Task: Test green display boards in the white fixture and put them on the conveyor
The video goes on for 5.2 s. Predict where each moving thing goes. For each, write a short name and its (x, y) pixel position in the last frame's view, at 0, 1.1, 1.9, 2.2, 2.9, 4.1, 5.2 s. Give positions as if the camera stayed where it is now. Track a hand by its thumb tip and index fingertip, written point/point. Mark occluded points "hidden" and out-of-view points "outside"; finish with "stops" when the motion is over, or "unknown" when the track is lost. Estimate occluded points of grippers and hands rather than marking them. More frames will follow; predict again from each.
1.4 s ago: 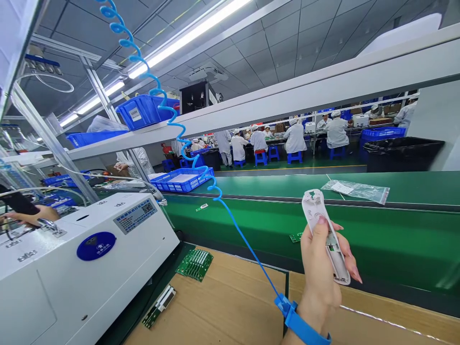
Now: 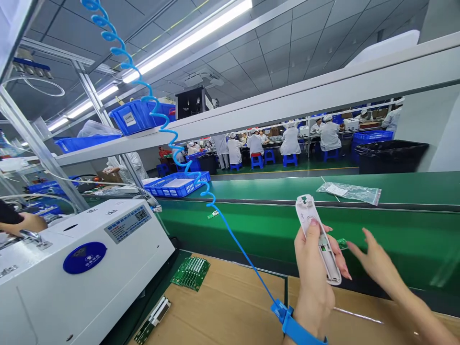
white plastic test fixture: (318, 239) (331, 239) (355, 243) (361, 239) (358, 235) (345, 241) (321, 232)
green display board: (342, 243) (359, 228) outside outside outside (391, 215) hidden
left hand: (313, 220)/(327, 229) (354, 242)/(341, 232) (387, 243)/(367, 231) (383, 233)/(375, 232) (377, 231)/(371, 235) (361, 231)/(353, 232) (339, 238)/(324, 223)
right hand: (351, 239)/(365, 229) (369, 234)/(367, 237) (375, 213)/(366, 207) (375, 210)/(368, 204) (366, 224)/(361, 191) (356, 223)/(352, 207) (365, 243)/(358, 238)

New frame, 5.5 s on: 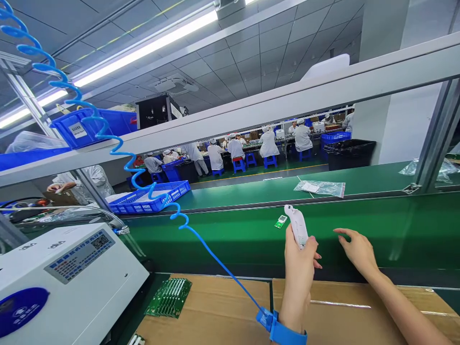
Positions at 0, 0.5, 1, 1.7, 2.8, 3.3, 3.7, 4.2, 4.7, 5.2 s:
white plastic test fixture: (299, 232) (300, 232) (300, 232) (295, 231) (288, 229) (285, 229) (292, 231) (320, 245) (323, 242) (324, 237)
green display board: (280, 221) (280, 221) (280, 221) (280, 221) (320, 220) (315, 230) hidden (343, 226) (339, 222) (334, 222)
left hand: (314, 237)/(301, 225) (317, 237)/(302, 223) (315, 236)/(302, 223) (310, 234)/(296, 222) (299, 234)/(290, 222) (297, 235)/(289, 223) (306, 237)/(294, 223) (356, 262)/(328, 233) (353, 249)/(334, 231) (343, 234)/(330, 226)
right hand: (340, 236)/(335, 232) (334, 237)/(330, 232) (326, 239)/(333, 226) (317, 236)/(321, 222) (332, 222)/(336, 215) (350, 223)/(349, 228) (342, 217)/(340, 212) (350, 217)/(345, 206) (343, 213)/(337, 203) (333, 209)/(328, 203)

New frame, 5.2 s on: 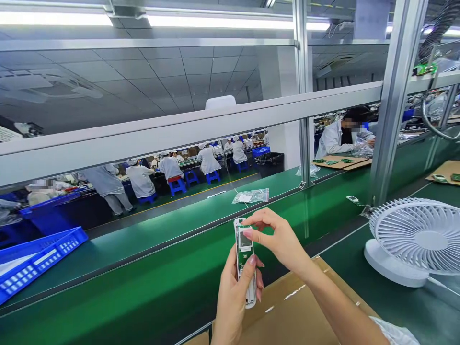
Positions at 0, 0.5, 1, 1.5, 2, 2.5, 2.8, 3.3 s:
white plastic test fixture: (245, 262) (243, 259) (243, 259) (243, 259) (243, 265) (229, 271) stops
green display board: hidden (247, 238) (246, 238) (245, 238) hidden (231, 281) (241, 276) hidden
left hand: (257, 253)/(251, 245) (252, 249)/(251, 248) (251, 250)/(252, 253) (251, 250)/(251, 255) (249, 255)/(248, 244) (240, 267)/(231, 253) stops
right hand: (246, 231)/(243, 226) (245, 247)/(237, 221) (244, 247)/(236, 221) (244, 246)/(235, 220) (245, 246)/(243, 231) (256, 246)/(254, 245) (262, 252)/(256, 246) (257, 253)/(254, 253)

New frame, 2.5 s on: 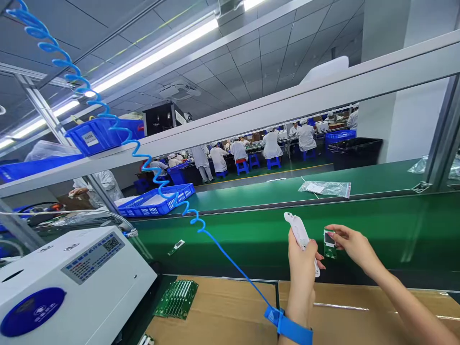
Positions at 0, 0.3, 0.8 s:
right hand: (330, 232)/(326, 231) (334, 241)/(326, 233) (328, 240)/(323, 239)

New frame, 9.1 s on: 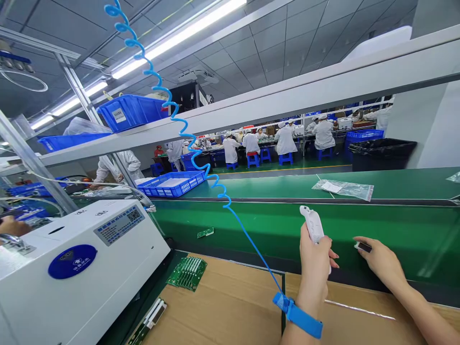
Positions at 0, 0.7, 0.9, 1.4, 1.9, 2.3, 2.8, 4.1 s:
white plastic test fixture: (315, 235) (324, 229) (330, 230) (347, 231) (349, 231) (348, 230) (349, 231) (306, 226)
green display board: (363, 247) (379, 220) (401, 207) (432, 204) (448, 196) (456, 194) outside (361, 238)
left hand: (330, 241)/(317, 222) (348, 236)/(329, 217) (364, 242)/(343, 228) (368, 232)/(349, 215) (363, 225)/(354, 221) (363, 225)/(355, 224) (363, 225)/(355, 224) (326, 223)/(305, 214)
right hand: (362, 247)/(355, 240) (375, 211)/(377, 212) (382, 201)/(374, 190) (364, 204)/(356, 197) (358, 216)/(353, 191) (357, 219)/(352, 190) (360, 218)/(353, 188) (350, 228)/(343, 224)

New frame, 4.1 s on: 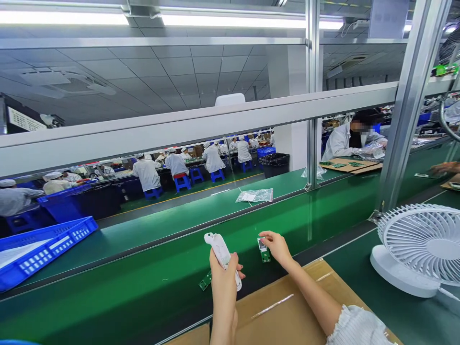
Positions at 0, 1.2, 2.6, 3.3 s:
white plastic test fixture: (223, 259) (226, 259) (219, 262) (242, 257)
green display board: (264, 249) (287, 241) stops
green display board: (206, 281) (243, 261) (234, 245) (246, 240)
left hand: (236, 249)/(222, 244) (238, 250)/(224, 244) (231, 246)/(224, 250) (259, 255)/(247, 240)
right hand: (263, 238)/(259, 235) (248, 271)/(241, 256) (242, 251)/(237, 235) (249, 228)/(249, 215)

